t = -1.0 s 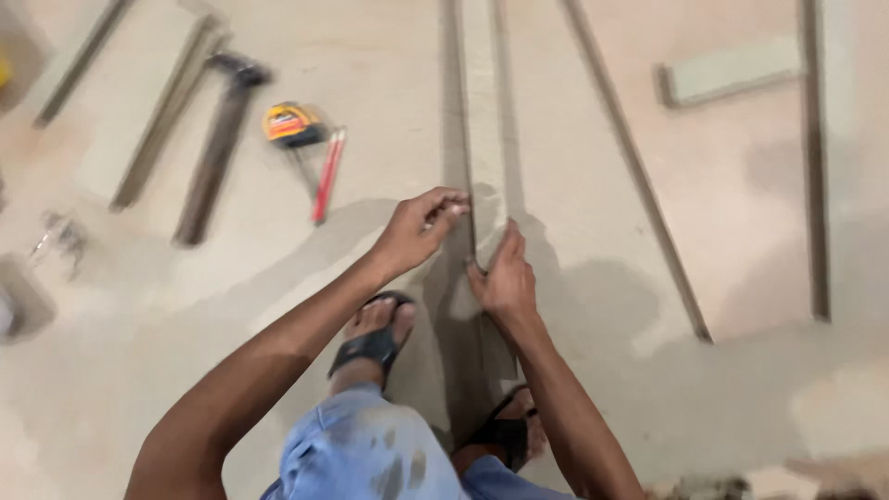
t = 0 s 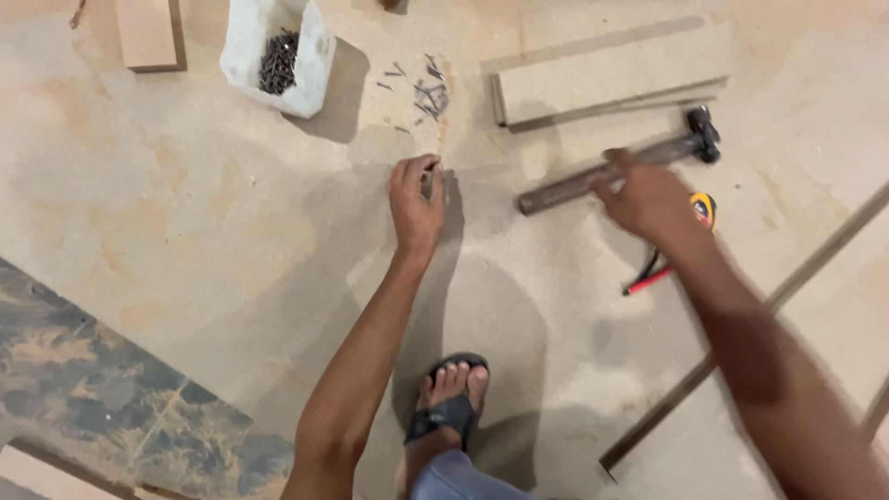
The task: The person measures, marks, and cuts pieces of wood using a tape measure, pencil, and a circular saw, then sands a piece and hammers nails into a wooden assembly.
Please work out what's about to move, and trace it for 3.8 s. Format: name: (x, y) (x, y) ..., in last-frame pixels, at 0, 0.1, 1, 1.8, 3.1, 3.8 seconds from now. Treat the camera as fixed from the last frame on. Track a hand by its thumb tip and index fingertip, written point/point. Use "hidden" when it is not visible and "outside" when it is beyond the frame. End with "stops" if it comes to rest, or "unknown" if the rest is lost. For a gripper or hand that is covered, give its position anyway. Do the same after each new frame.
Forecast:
ball-peen hammer with wooden handle: (622, 169) (622, 167) (730, 221) outside outside outside
small steel nail: hidden hidden hidden (846, 230) outside outside
left hand: (440, 169)/(437, 160) (424, 150)/(418, 136) (429, 142)/(425, 133) outside outside outside
right hand: (592, 185)/(613, 154) (557, 172)/(594, 146) (718, 249)/(735, 238) outside outside outside

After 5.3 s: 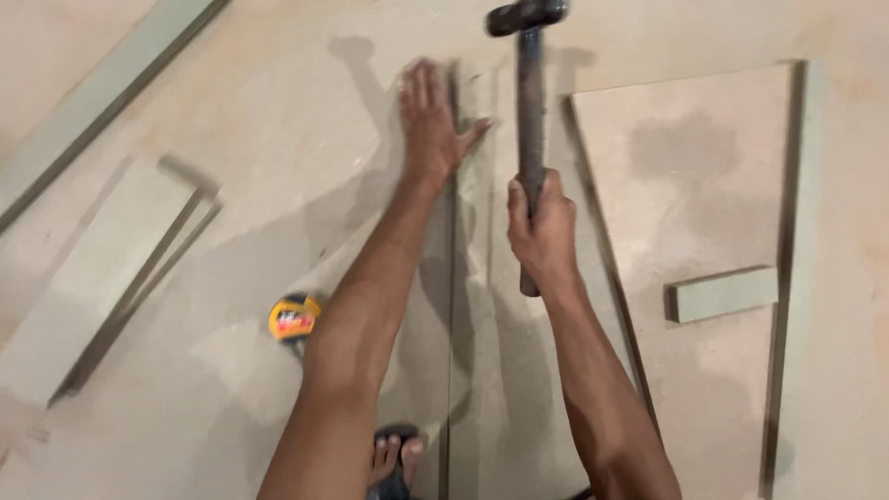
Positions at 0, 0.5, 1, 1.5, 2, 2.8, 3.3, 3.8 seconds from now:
ball-peen hammer with wooden handle: (531, 146) (691, 229) (614, 269) (577, 300) (460, 303) (576, 330) (576, 339) (573, 340)
small steel nail: hidden hidden hidden (317, 126) hidden hidden hidden (462, 192)
left hand: (486, 122)/(428, 67) (576, 169)/(579, 145) (360, 130)/(354, 112) (321, 133)/(314, 122) (99, 276)/(98, 261) (477, 282)/(481, 269) (503, 292)/(510, 277) (462, 194)/(460, 187)
right hand: (510, 186)/(520, 186) (662, 231)/(661, 238) (582, 277)/(580, 281) (540, 316)/(543, 319) (437, 336)/(442, 335) (548, 349)/(547, 355) (550, 356)/(549, 361) (547, 357)/(545, 362)

